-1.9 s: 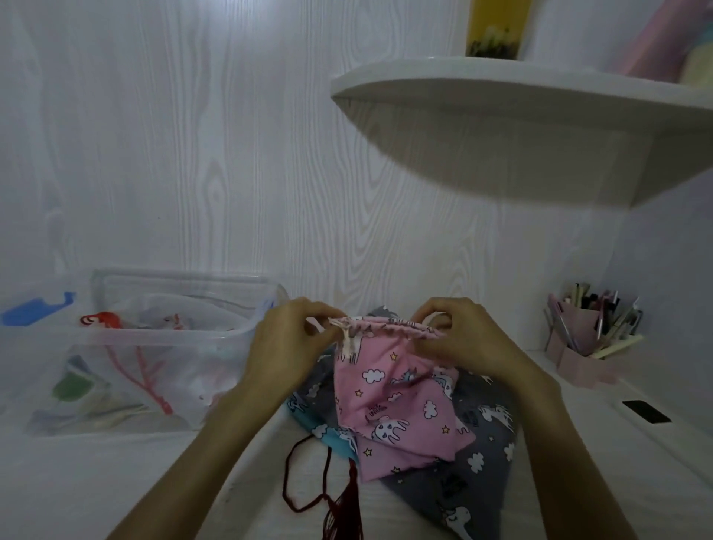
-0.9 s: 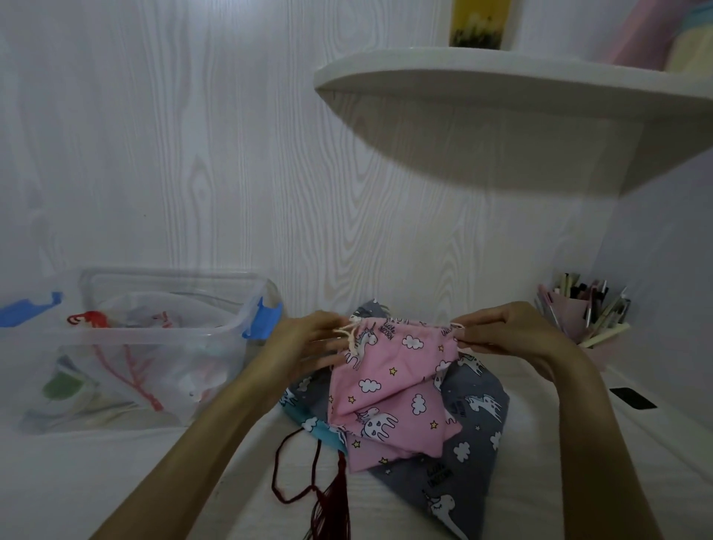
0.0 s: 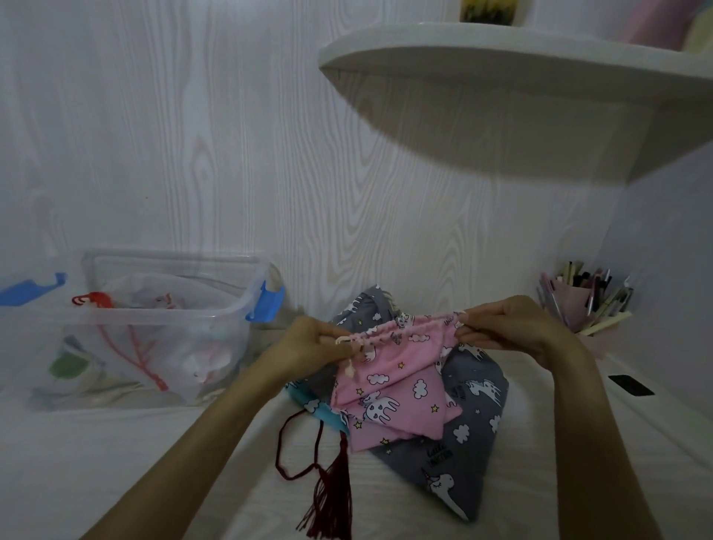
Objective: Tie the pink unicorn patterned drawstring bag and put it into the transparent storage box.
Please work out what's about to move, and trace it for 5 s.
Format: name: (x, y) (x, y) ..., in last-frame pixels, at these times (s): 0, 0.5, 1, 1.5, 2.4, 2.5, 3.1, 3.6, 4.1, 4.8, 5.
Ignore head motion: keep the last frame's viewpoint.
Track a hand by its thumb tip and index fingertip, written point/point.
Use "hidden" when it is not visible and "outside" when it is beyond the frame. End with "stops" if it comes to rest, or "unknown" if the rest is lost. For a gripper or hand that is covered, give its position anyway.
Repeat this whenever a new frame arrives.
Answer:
larger pink unicorn drawstring bag: (390, 373) (395, 355) (400, 339) (394, 377) (388, 372) (392, 372) (386, 378) (385, 380) (410, 406) (379, 388) (385, 383)
left hand: (362, 347)/(362, 340) (329, 301)/(331, 320) (292, 274)/(291, 278) (311, 237)/(311, 259) (394, 312)/(353, 272) (405, 304)/(382, 277) (367, 292)/(390, 303) (357, 323)/(376, 333) (426, 370)/(436, 412) (372, 326)/(382, 324) (375, 327)/(382, 317)
right hand: (457, 319)/(453, 321) (484, 291)/(500, 310) (543, 302)/(556, 320) (500, 288)/(506, 312) (395, 245)/(374, 259) (390, 246)/(369, 260) (402, 367)/(412, 345) (415, 299)/(435, 337) (355, 284)/(347, 309) (401, 360)/(388, 366) (391, 327)/(378, 328)

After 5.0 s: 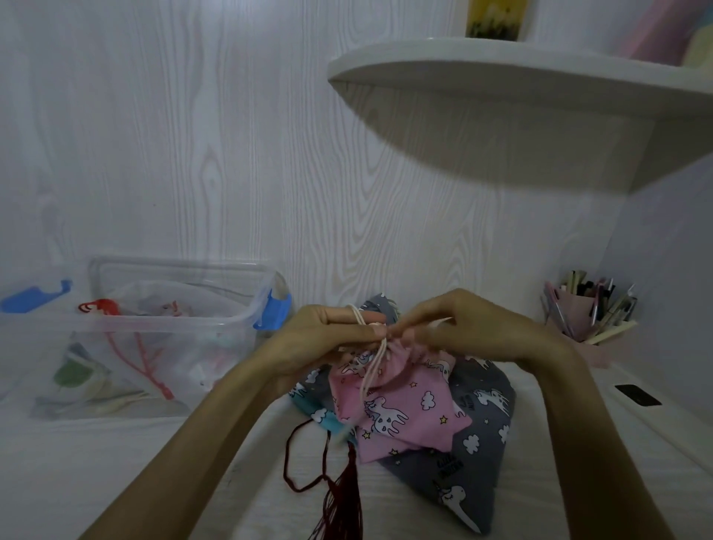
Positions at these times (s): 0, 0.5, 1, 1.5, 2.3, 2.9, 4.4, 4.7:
larger pink unicorn drawstring bag: (396, 392) (392, 388) (392, 386) (389, 375) (390, 369) (389, 368) (383, 375) (382, 394)
left hand: (386, 335)/(392, 325) (367, 326)/(368, 308) (375, 315)/(363, 312) (361, 311)/(366, 306) (357, 296)/(360, 309) (356, 292)/(364, 305) (335, 280)/(353, 279) (370, 306)/(382, 317)
right hand: (401, 336)/(388, 336) (374, 351)/(368, 334) (373, 318)/(355, 317) (388, 302)/(388, 309) (400, 273)/(396, 282) (428, 255)/(433, 278) (401, 334)/(417, 350) (418, 316)/(434, 339)

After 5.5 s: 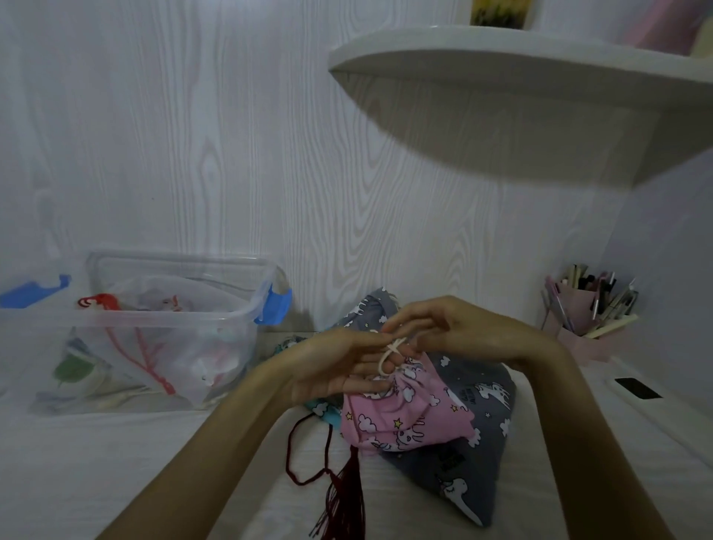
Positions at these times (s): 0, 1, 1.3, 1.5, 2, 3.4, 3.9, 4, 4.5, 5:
larger pink unicorn drawstring bag: (407, 403) (397, 386) (395, 384) (396, 386) (393, 381) (285, 289) (161, 95) (152, 124) (184, 290) (188, 298)
left hand: (397, 336)/(416, 351) (376, 324)/(377, 308) (370, 309)/(370, 298) (378, 312)/(369, 309) (378, 304)/(378, 299) (328, 179)/(325, 169) outside outside (154, 297)/(149, 300) (144, 257)/(136, 244)
right hand: (411, 348)/(382, 339) (375, 338)/(370, 327) (375, 319)/(367, 329) (377, 314)/(369, 316) (391, 302)/(381, 309) (323, 231)/(321, 242) (204, 185)/(215, 178) (200, 194)/(214, 195) (206, 294)/(200, 287) (208, 285)/(188, 283)

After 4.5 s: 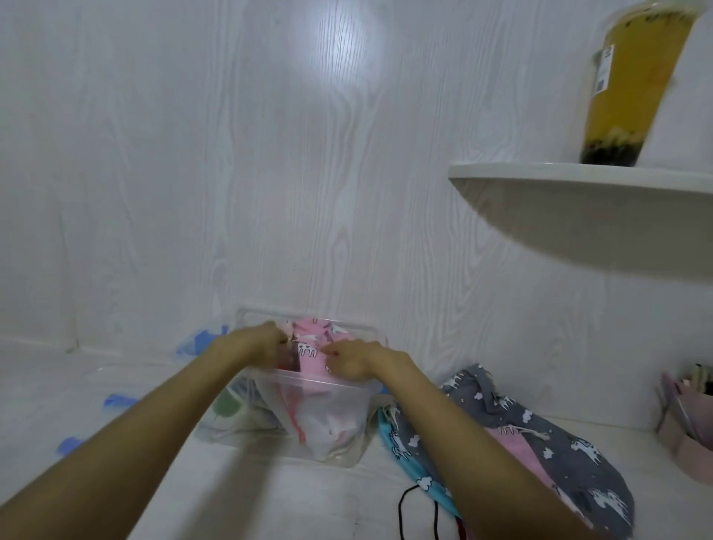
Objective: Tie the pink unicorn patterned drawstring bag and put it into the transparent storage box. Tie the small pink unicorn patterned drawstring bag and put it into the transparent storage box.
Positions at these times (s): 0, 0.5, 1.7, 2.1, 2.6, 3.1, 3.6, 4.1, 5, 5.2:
larger pink unicorn drawstring bag: (315, 351) (323, 360) (332, 366) stops
small pink unicorn drawstring bag: (518, 451) (518, 451) (537, 479) (503, 470) (511, 463) (519, 475) (558, 505) (539, 497) outside (544, 523)
left hand: (296, 356)/(287, 356) (290, 321)/(280, 307) (456, 382)/(465, 374) (444, 394)/(446, 419) (430, 386)/(428, 387) (422, 362)/(426, 369) (476, 350)/(484, 384) (508, 424)/(517, 416) (537, 480)/(552, 499) (515, 421)/(524, 445)
right hand: (332, 357)/(323, 347) (339, 352)/(319, 346) (514, 407)/(493, 393) (513, 410)/(545, 443) (563, 371)/(578, 383) (580, 371)/(595, 391) (471, 408)/(469, 403) (510, 351)/(488, 356) (497, 360)/(493, 354) (501, 370)/(494, 361)

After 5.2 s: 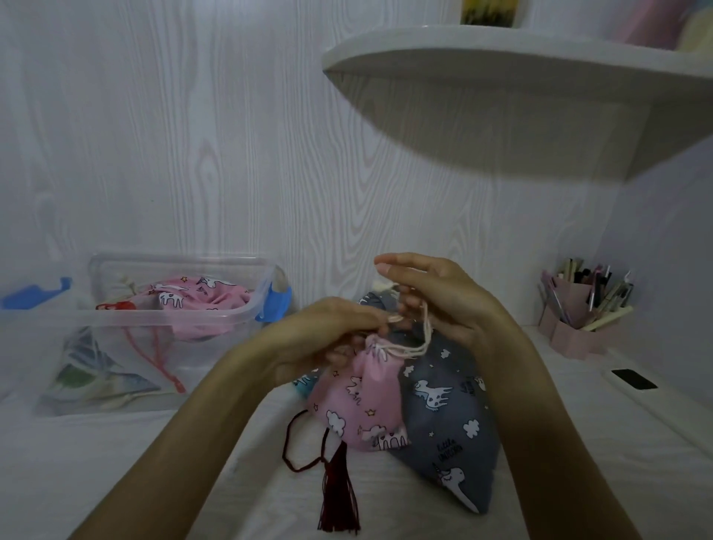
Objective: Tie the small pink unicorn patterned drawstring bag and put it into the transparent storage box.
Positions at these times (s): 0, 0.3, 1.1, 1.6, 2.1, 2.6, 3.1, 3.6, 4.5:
small pink unicorn drawstring bag: (362, 399) (360, 413) (371, 385) (367, 378) (365, 376) (359, 377) (357, 383) (349, 372) (346, 375)
left hand: (391, 320)/(397, 341) (399, 351)/(398, 380) (369, 298)/(379, 314) (366, 289)/(380, 298) (369, 293)/(378, 294) (369, 303)/(372, 288) (355, 297)/(357, 288) (361, 280)/(354, 272) (349, 293)/(359, 279)
right hand: (376, 272)/(370, 264) (394, 272)/(390, 266) (378, 293)/(381, 321) (400, 271)/(396, 285) (381, 289)/(389, 328) (366, 308)/(357, 304) (356, 307)/(352, 314) (364, 284)/(352, 288) (385, 257)/(410, 284)

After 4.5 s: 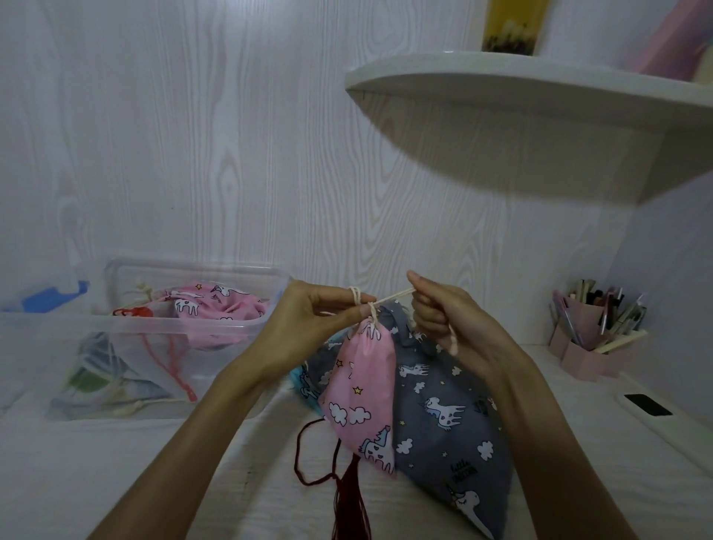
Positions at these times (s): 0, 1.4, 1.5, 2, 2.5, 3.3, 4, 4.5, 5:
small pink unicorn drawstring bag: (362, 392) (375, 392) (382, 399) (390, 401) (384, 390) (378, 391) (373, 387) stops
left hand: (368, 309)/(378, 295) (373, 329)/(378, 345) (392, 349)/(394, 359) (399, 341)/(413, 354) (386, 325)/(397, 334) (382, 345)/(382, 333) (385, 316)/(377, 306) (380, 313)/(377, 304) (363, 311)/(357, 315)
right hand: (404, 273)/(428, 302) (409, 291)/(430, 319) (408, 284)/(430, 315) (408, 319)/(383, 317) (416, 322)/(409, 316) (386, 336)/(371, 327) (386, 315)/(381, 321) (385, 313)/(377, 320) (400, 327)/(396, 334)

